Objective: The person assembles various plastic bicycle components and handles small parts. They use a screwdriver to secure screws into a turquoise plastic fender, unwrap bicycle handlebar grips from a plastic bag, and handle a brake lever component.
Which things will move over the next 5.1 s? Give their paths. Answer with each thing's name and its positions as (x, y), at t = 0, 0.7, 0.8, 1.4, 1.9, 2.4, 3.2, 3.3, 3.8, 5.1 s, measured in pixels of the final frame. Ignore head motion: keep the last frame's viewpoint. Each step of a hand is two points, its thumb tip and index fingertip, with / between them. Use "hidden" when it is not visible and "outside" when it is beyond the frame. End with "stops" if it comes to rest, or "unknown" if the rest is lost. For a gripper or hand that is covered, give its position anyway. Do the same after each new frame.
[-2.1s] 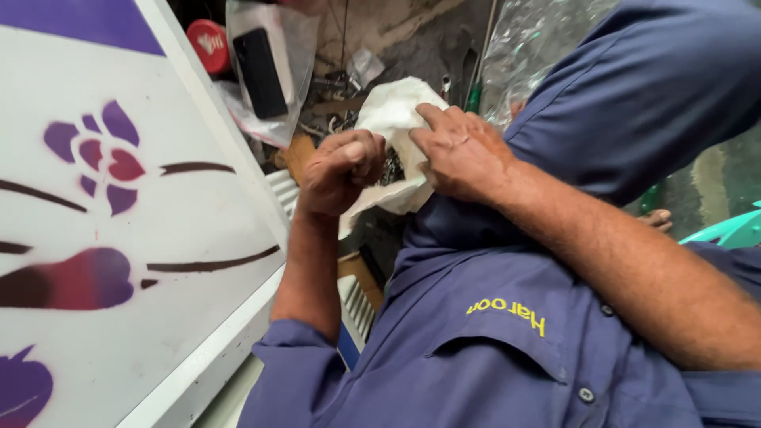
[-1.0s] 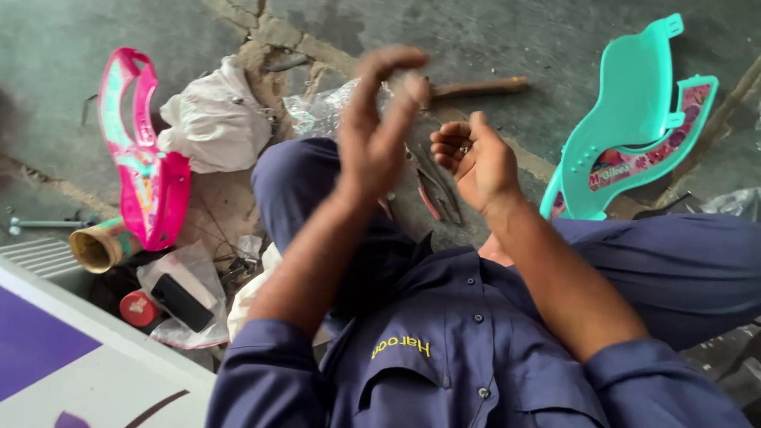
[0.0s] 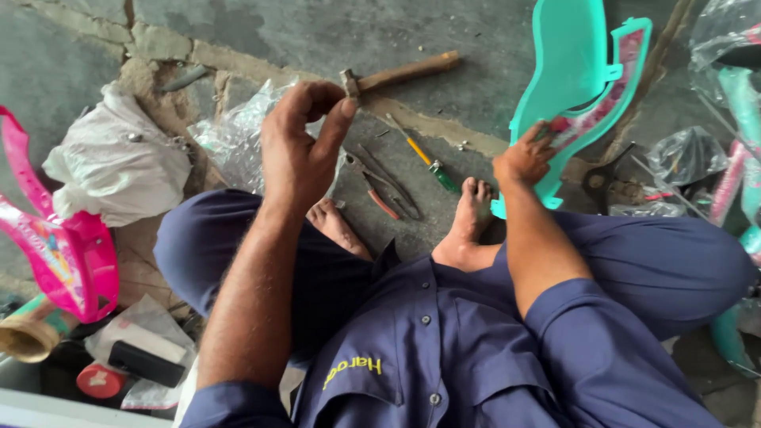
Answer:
turquoise fender half with pink sticker: (594, 119) (506, 193) (376, 215) (506, 150) (525, 150) (531, 173) (545, 144) (540, 142) (413, 135) (333, 164)
turquoise fender half with plain inner face: (559, 77) (404, 392) (338, 423) (221, 406) outside (285, 391) outside outside (193, 347) (241, 288)
left hand: (351, 104)/(340, 98) (283, 130)/(237, 93) (226, 117)/(219, 89) (270, 155)/(267, 151) (330, 188)/(323, 144) (350, 183)/(352, 144) (342, 220)/(323, 182) (351, 219)/(329, 190) (382, 249)/(392, 207) (412, 260)/(419, 239)
right hand: (504, 154)/(549, 117) (525, 230)/(534, 185) (490, 244)/(488, 201) (560, 203)/(555, 173) (577, 175)/(563, 155) (538, 202)/(527, 162) (547, 184)/(537, 150) (546, 189)/(534, 154) (480, 137)/(464, 119) (430, 147)/(405, 141)

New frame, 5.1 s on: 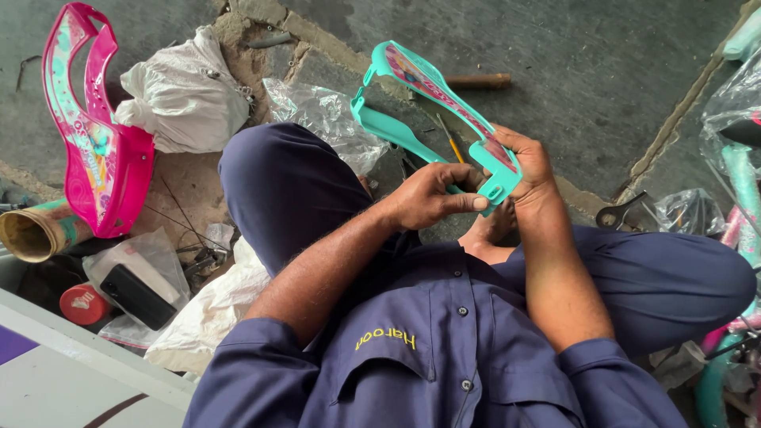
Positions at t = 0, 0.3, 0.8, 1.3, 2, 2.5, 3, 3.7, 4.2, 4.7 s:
turquoise fender half with pink sticker: (446, 99) (438, 106) (443, 109) (438, 112) (425, 111) (416, 116) (417, 89) (412, 49) (405, 71) (400, 79)
turquoise fender half with plain inner face: (404, 136) (399, 132) (410, 135) (405, 135) (393, 138) (387, 140) (388, 122) (385, 79) (379, 99) (380, 111)
left hand: (485, 205)/(489, 194) (484, 202)/(491, 190) (495, 188)/(497, 176) (495, 186)/(498, 172) (490, 174)/(489, 164) (491, 174)/(486, 160) (490, 136)/(485, 129) (490, 108)/(487, 101) (496, 118)/(491, 112) (499, 125)/(491, 120)
right hand: (499, 131)/(475, 123) (492, 134)/(469, 127) (531, 148)/(520, 148) (511, 186)/(509, 181) (503, 173)/(500, 170) (501, 168)/(498, 166) (533, 134)/(525, 136) (494, 156)/(495, 156) (521, 122)/(519, 119) (505, 120)/(522, 111)

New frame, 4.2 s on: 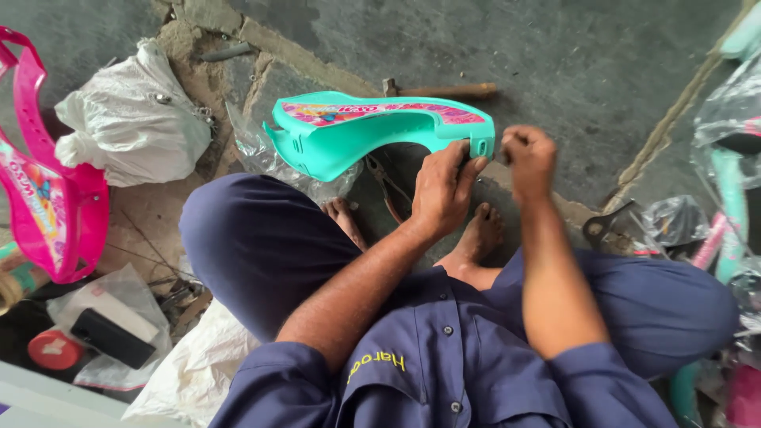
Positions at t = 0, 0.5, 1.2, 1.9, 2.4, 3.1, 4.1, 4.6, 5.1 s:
turquoise fender half with pink sticker: (383, 108) (378, 113) (381, 114) (375, 118) (373, 116) (379, 116) (399, 119) stops
turquoise fender half with plain inner face: (357, 139) (358, 147) (360, 147) (355, 149) (352, 149) (359, 148) (363, 151) (357, 151) (363, 154)
left hand: (482, 159)/(477, 151) (485, 163)/(477, 156) (487, 169)/(479, 161) (488, 169)/(480, 160) (473, 164)/(476, 153) (487, 166)/(481, 153) (488, 194)/(491, 176) (484, 186)/(482, 174) (484, 187)/(474, 184)
right hand: (509, 140)/(507, 136) (492, 162)/(509, 156) (497, 162)/(518, 146) (492, 165)/(490, 156) (476, 180)/(464, 166) (527, 152)/(518, 150) (502, 166)/(482, 166) (515, 185)/(512, 178) (500, 158)/(497, 163)

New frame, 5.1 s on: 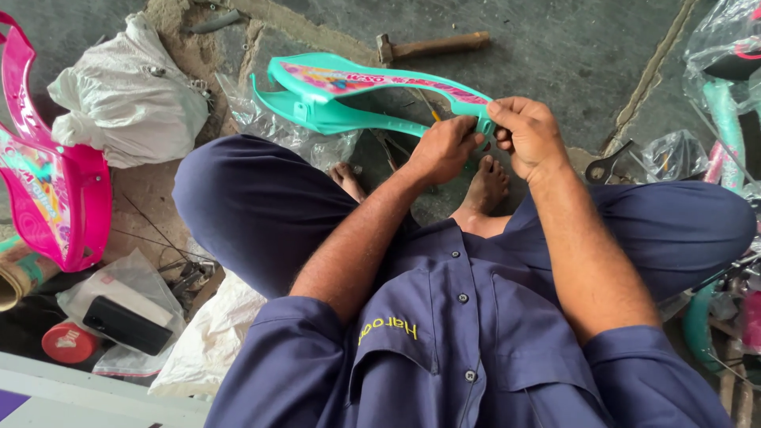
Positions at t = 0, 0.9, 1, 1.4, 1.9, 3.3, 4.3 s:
turquoise fender half with pink sticker: (386, 80) (378, 95) (379, 93) (379, 92) (377, 90) (374, 91) (371, 91)
small metal screw: hidden hidden hidden hidden (496, 137) (482, 118) (482, 117)
right hand: (494, 106)/(491, 112) (510, 123)/(504, 113) (520, 135)/(514, 124) (527, 129)/(526, 134) (502, 141)/(496, 131) (488, 124)/(487, 117) (486, 118)/(492, 113)

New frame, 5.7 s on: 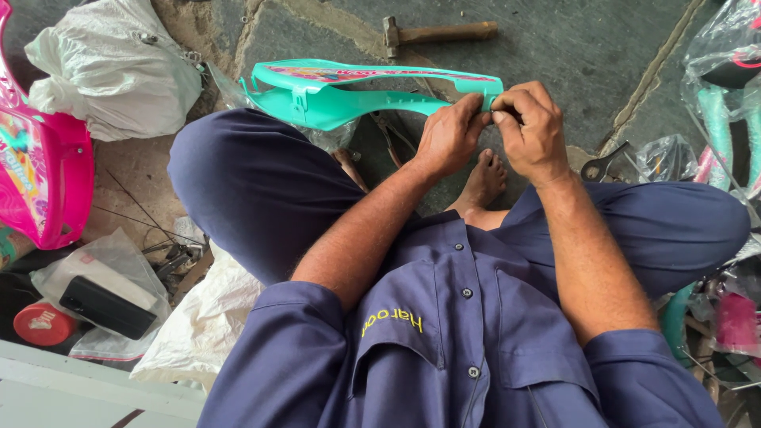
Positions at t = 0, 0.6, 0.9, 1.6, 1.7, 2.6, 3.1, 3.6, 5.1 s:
small metal screw: (492, 109) (492, 105) (492, 100) (479, 99) (476, 99) (477, 96) (477, 97) (479, 98) (479, 106)
left hand: (488, 117)/(479, 112) (488, 116)/(478, 111) (489, 108)/(479, 107) (476, 108)/(471, 103) (474, 107)/(470, 104) (473, 103)/(468, 95) (475, 103)/(470, 96) (477, 105)/(473, 99) (476, 115)/(468, 108)
right hand: (500, 111)/(498, 105) (497, 108)/(503, 102) (497, 105)/(509, 99) (434, 157)/(442, 141) (439, 157)/(449, 140) (563, 190)/(571, 165) (564, 192)/(569, 164) (577, 185)/(569, 162) (569, 184)/(568, 160)

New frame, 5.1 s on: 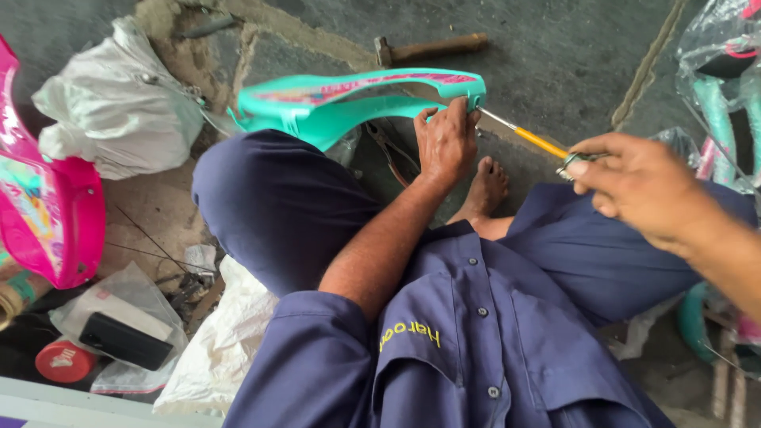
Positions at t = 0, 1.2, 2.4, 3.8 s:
small metal screw: (477, 103) (474, 109) (473, 99) (487, 115)
right hand: (575, 171)/(572, 147) (562, 157)/(572, 140) (563, 163)/(571, 135) (556, 184)/(557, 164)

